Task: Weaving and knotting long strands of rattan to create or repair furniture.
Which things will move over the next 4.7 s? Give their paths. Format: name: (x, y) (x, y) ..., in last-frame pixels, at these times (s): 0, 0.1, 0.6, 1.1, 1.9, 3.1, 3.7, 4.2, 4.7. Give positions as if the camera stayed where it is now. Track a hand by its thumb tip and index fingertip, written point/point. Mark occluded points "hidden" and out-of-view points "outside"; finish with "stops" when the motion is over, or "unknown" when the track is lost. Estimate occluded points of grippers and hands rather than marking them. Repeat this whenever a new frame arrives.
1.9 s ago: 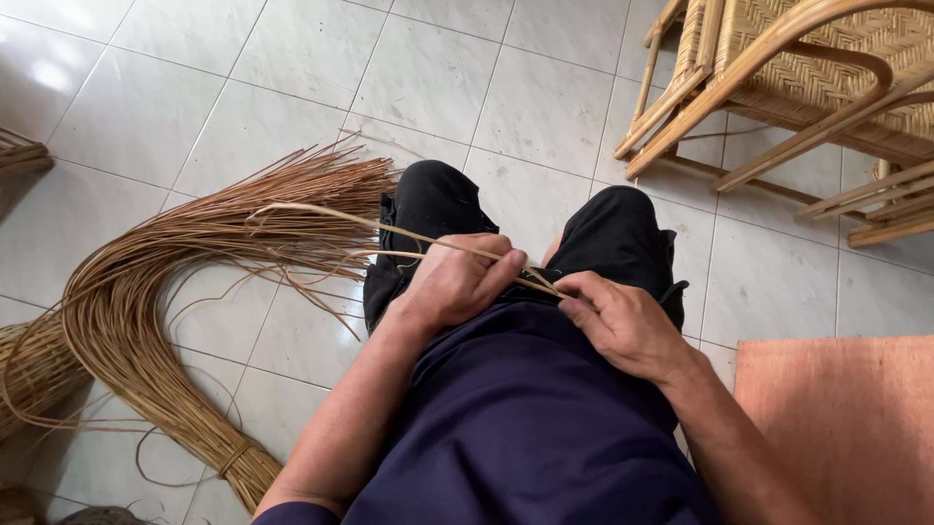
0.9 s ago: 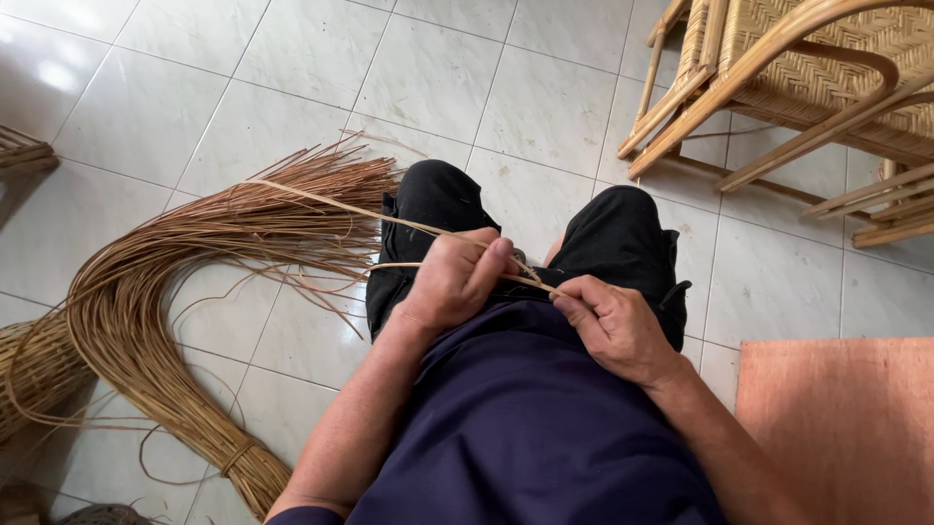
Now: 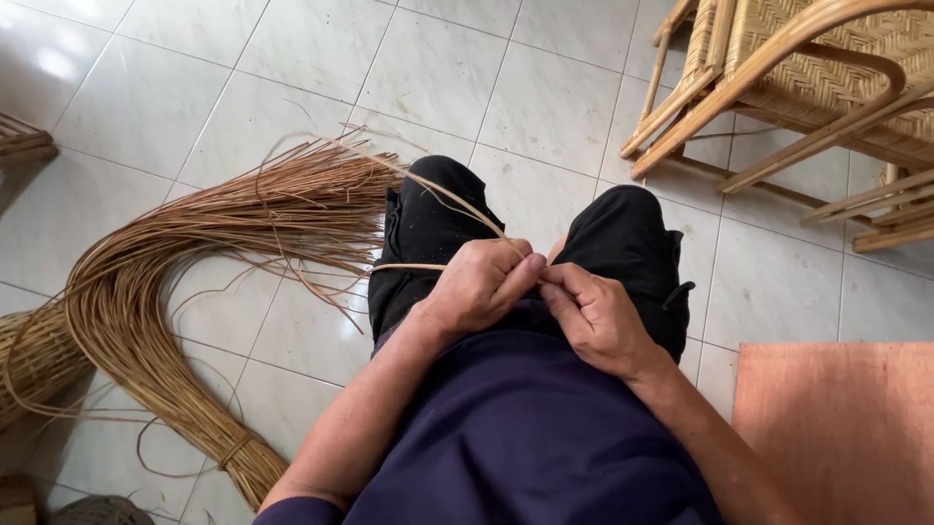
long split rattan strand: (502, 236) (496, 240) (522, 281) (531, 252) (529, 265) (538, 240) (531, 212) (537, 259) (538, 271)
left hand: (540, 261)/(522, 285) (529, 258)/(517, 287) (494, 235)/(498, 268) (549, 271)/(517, 276) (490, 212)/(484, 240) (524, 190)/(521, 222) (571, 250)/(530, 254) (544, 237)/(519, 263) (522, 228)/(493, 249)
right hand: (543, 289)/(538, 298) (544, 291)/(534, 298) (563, 306)/(549, 306) (548, 290)/(543, 293) (570, 293)/(560, 289) (571, 261)/(558, 266) (562, 256)/(549, 261) (552, 275)/(543, 279) (565, 299)/(555, 294)

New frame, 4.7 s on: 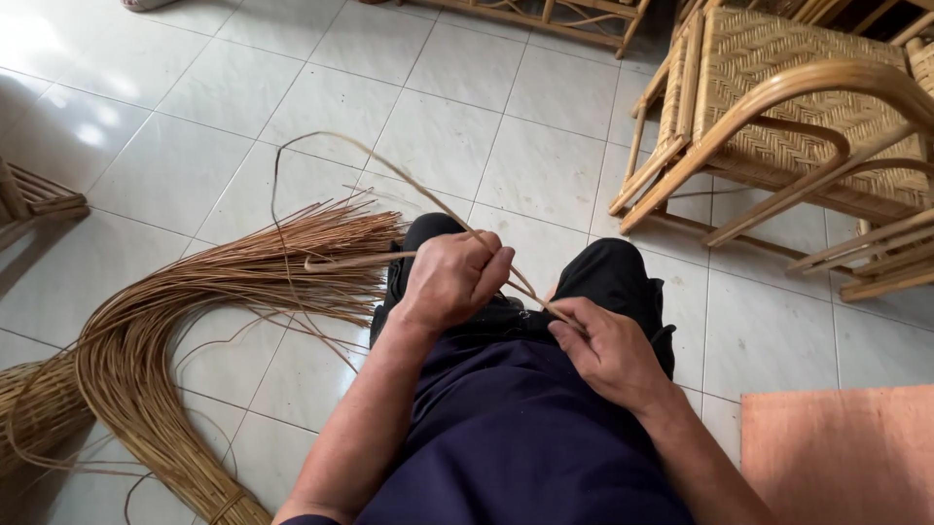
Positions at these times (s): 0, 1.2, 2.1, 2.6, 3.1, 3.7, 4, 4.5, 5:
long split rattan strand: (531, 293) (524, 282) (524, 285) (516, 270) (498, 281) (509, 301) (515, 289) (485, 266) (487, 283)
left hand: (515, 253)/(488, 273) (503, 241)/(481, 262) (494, 248)/(463, 268) (493, 248)/(461, 265) (533, 290)/(500, 305) (479, 279)/(459, 296) (505, 271)/(472, 281) (530, 280)/(498, 301) (442, 259)/(412, 287)
right hand: (558, 321)/(548, 317) (545, 317)/(538, 306) (554, 308)/(543, 309) (535, 311)/(532, 298) (532, 305)/(536, 314) (560, 324)/(554, 328) (535, 312)/(529, 301) (528, 298)/(524, 296) (577, 313)/(572, 311)

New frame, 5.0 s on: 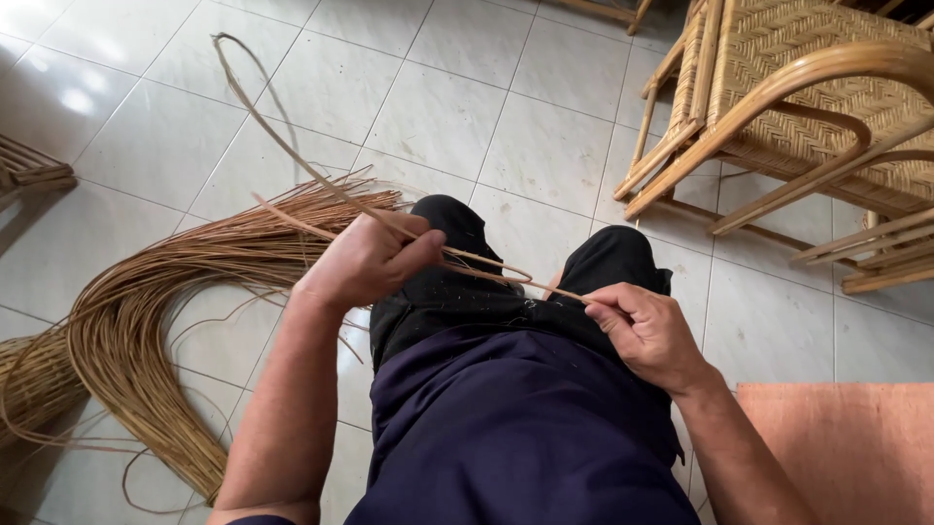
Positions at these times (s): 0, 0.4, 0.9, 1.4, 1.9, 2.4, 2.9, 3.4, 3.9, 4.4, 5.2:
long split rattan strand: (496, 271) (516, 268) (503, 262) (518, 294) (517, 268) (522, 298) (521, 288) (503, 278) (515, 289) (493, 285) (504, 295)
left hand: (451, 245)/(419, 273) (496, 254)/(460, 271) (535, 273)/(496, 292) (501, 281)/(471, 302) (555, 292)/(506, 298) (516, 287)/(488, 309) (502, 270)/(476, 290) (543, 288)/(496, 308) (496, 276)/(455, 298) (540, 295)/(495, 314) (482, 282)/(437, 301)
right hand: (588, 304)/(582, 302) (541, 296)/(539, 294) (547, 294)/(544, 295) (563, 310)/(553, 307) (547, 301)/(540, 304) (549, 312)/(543, 308) (548, 319)/(542, 307) (545, 304)/(537, 304) (554, 311)/(543, 300) (536, 310)/(535, 314) (552, 327)/(543, 301)

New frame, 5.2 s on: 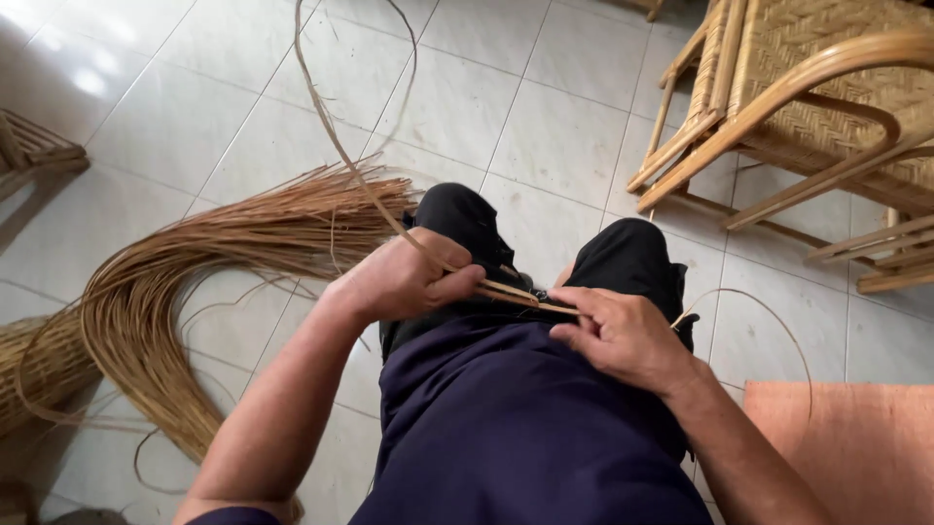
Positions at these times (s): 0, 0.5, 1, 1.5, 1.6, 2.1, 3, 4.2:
long split rattan strand: (508, 292) (508, 265) (514, 288) (506, 272) (502, 262) (571, 254) (500, 294) (530, 280)
left hand: (486, 278)/(440, 296) (557, 276)/(510, 293) (496, 262)/(470, 291) (525, 295)/(521, 257) (534, 286)/(533, 275) (540, 282)/(535, 276) (579, 312)/(538, 266) (526, 273)/(509, 295)
right hand: (555, 325)/(546, 299) (550, 293)/(536, 289) (562, 316)/(555, 291) (549, 289)/(544, 288) (550, 289)/(545, 287) (553, 284)/(549, 272) (562, 298)/(571, 293) (543, 296)/(537, 279)

